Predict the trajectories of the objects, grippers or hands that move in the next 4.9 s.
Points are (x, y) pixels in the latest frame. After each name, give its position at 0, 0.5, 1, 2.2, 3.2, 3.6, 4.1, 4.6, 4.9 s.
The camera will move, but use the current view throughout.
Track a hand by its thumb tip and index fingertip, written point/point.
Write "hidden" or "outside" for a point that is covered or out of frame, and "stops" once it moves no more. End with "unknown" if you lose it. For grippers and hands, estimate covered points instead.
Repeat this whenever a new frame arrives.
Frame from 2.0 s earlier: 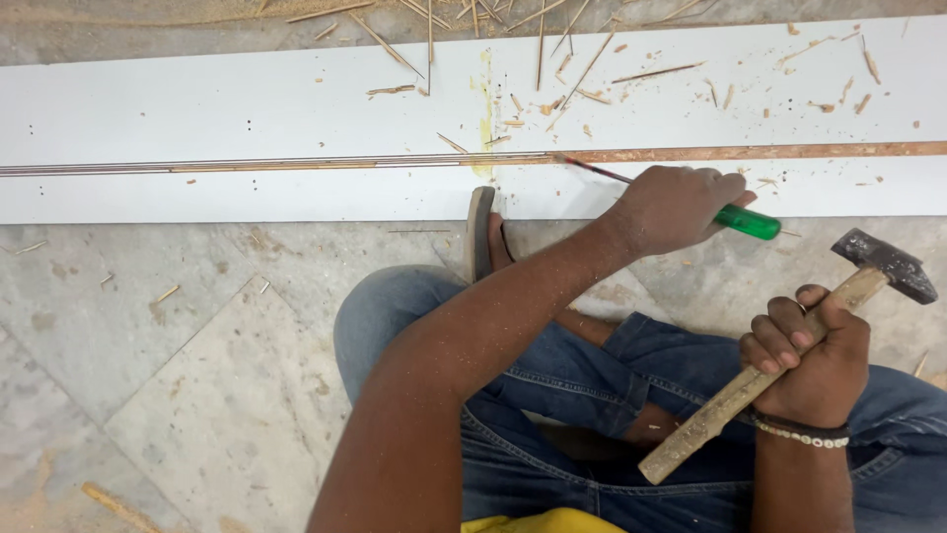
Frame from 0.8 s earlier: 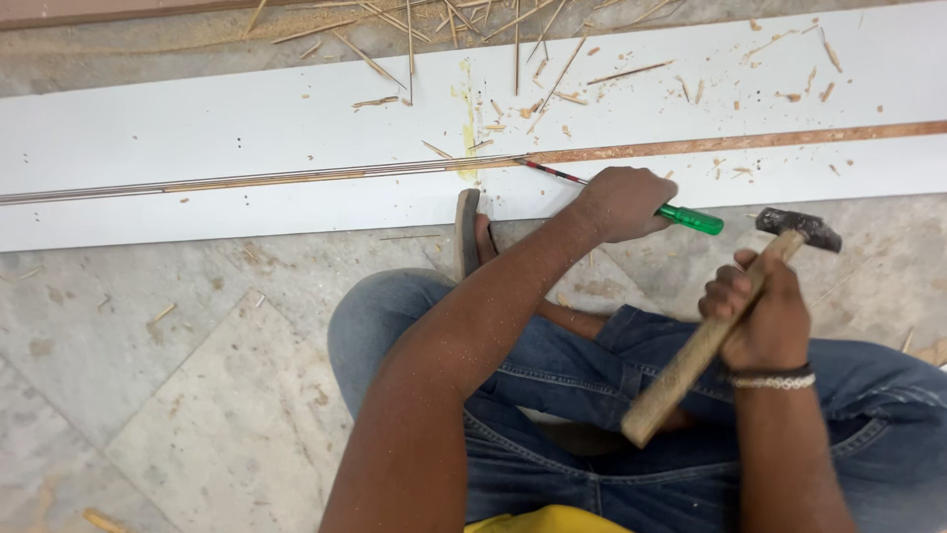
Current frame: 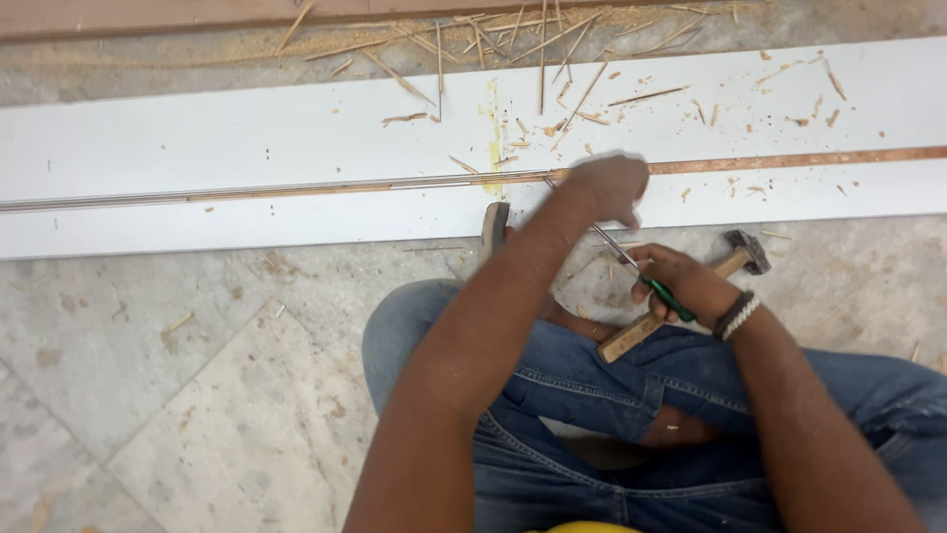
green-handled screwdriver: (630, 261) (598, 246) (584, 249) (598, 248) (582, 255) (556, 254) (560, 248) (729, 227) (602, 232)
left hand: (633, 230)/(633, 197) (510, 148)/(503, 124) (498, 148)/(503, 135) (546, 174)/(535, 160) (527, 189)/(516, 168) (504, 166)/(496, 162) outside (566, 190)/(565, 125) (490, 136)/(452, 115)
right hand: (646, 264)/(625, 262) (619, 277)/(606, 241) (598, 275)/(587, 249) (608, 290)/(602, 278) (590, 284)/(585, 263) (571, 285)/(563, 268) (582, 280)/(576, 257) (708, 249)/(704, 235) (624, 269)/(616, 239)

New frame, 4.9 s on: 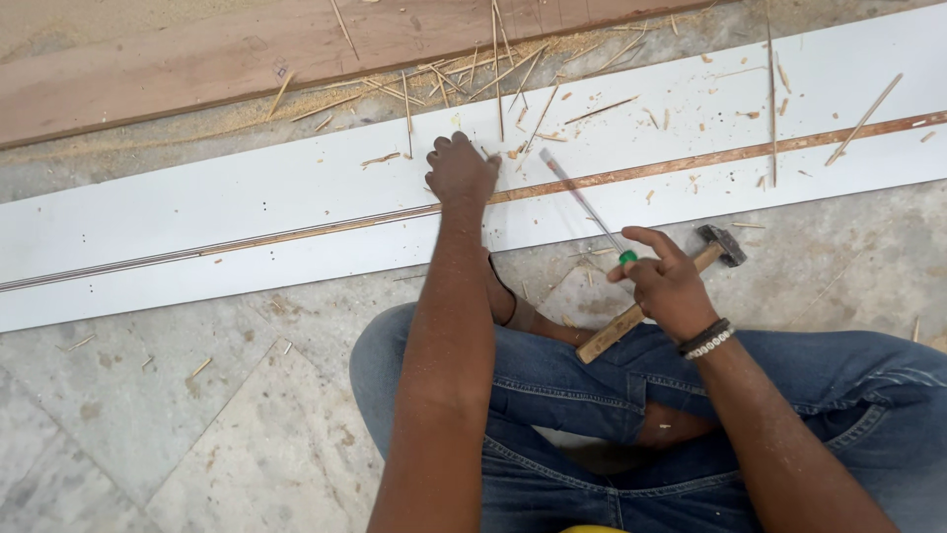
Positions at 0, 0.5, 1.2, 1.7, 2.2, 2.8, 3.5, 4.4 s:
green-handled screwdriver: (610, 234) (575, 254) (560, 262) (646, 210) (682, 213) (682, 206) (669, 169) (641, 154)
wooden-handled hammer: (666, 286) (666, 286) (666, 286) (666, 286) (666, 286) (666, 286) (719, 264) (801, 218)
left hand: (499, 160)/(463, 145) (502, 129)/(477, 131) (483, 105)/(465, 111) (573, 178)/(554, 181) (713, 228)/(716, 207) (694, 217)/(709, 196) (676, 180)/(674, 158) (652, 166)/(642, 160)
right hand: (634, 266)/(624, 240) (606, 266)/(581, 254) (580, 281)/(573, 257) (641, 252)/(651, 222) (733, 228)/(721, 216) (780, 214)/(746, 211) (739, 228)/(777, 210) (797, 215)/(793, 180)

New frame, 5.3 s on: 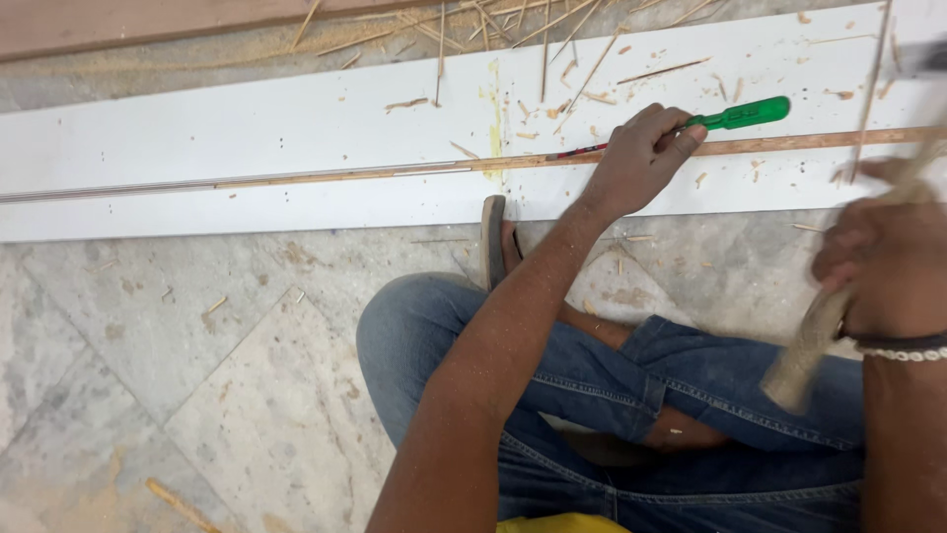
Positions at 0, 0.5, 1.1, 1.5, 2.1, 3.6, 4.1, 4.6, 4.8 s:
green-handled screwdriver: (688, 126) (680, 139) (666, 139) (656, 137) (644, 131) (664, 138) (655, 134) (646, 131) (664, 142)
wooden-handled hammer: (869, 237) (900, 233) (834, 237) (889, 213) (824, 218) (906, 309) (832, 230) (872, 266) (893, 295)
left hand: (700, 131)/(690, 132) (694, 142)/(679, 147) (682, 133)/(670, 145) (665, 130)/(662, 138) (657, 121)/(650, 135) (711, 132)/(683, 147) (656, 99)/(668, 127) (648, 98)/(655, 137) (666, 97)/(669, 146)
right hand: (878, 199)/(859, 174) (875, 205)/(852, 180) (845, 202)/(822, 182) (872, 194)/(852, 175) (821, 199)/(801, 172) outside (816, 221)/(801, 198) (902, 200)/(888, 184) outside/(935, 215)

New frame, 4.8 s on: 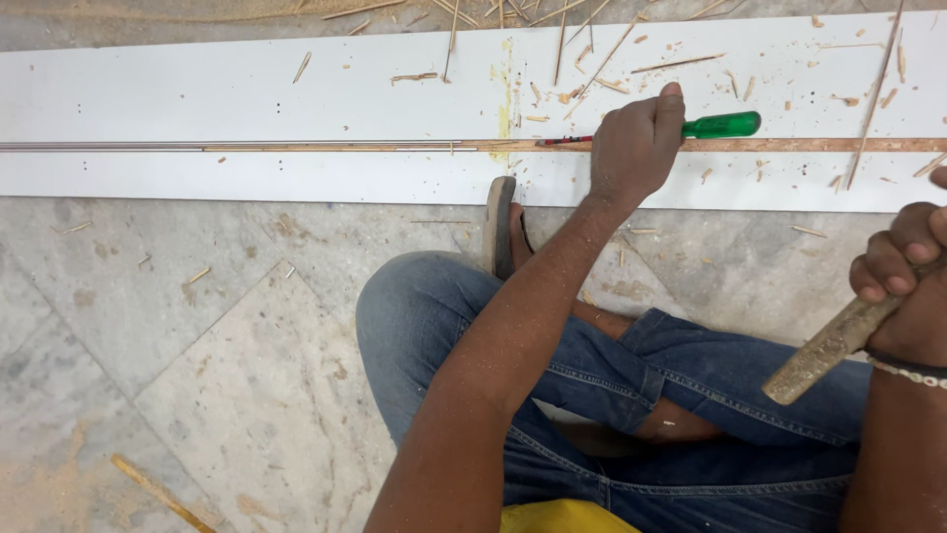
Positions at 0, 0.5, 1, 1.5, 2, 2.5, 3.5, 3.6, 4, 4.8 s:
green-handled screwdriver: (670, 132) (674, 112) (652, 137) (708, 132) (714, 138) (704, 127) stops
wooden-handled hammer: (892, 293) (851, 245) (831, 235) (938, 292) (938, 251) (935, 307) (861, 242) (917, 232) (901, 272) (868, 244)
left hand: (676, 85)/(675, 137) (666, 73)/(679, 121) (664, 92)/(662, 136) (763, 137)/(726, 144) (726, 151)/(719, 142) (719, 135)/(714, 128) (718, 131)/(712, 124) (715, 135)/(710, 130) stops
right hand: outside/(937, 217) (831, 217)/(826, 184) (808, 225)/(798, 200) outside (910, 219)/(910, 186) outside (887, 227)/(874, 209) (900, 229)/(887, 218) (907, 220)/(892, 212) (843, 227)/(836, 211)

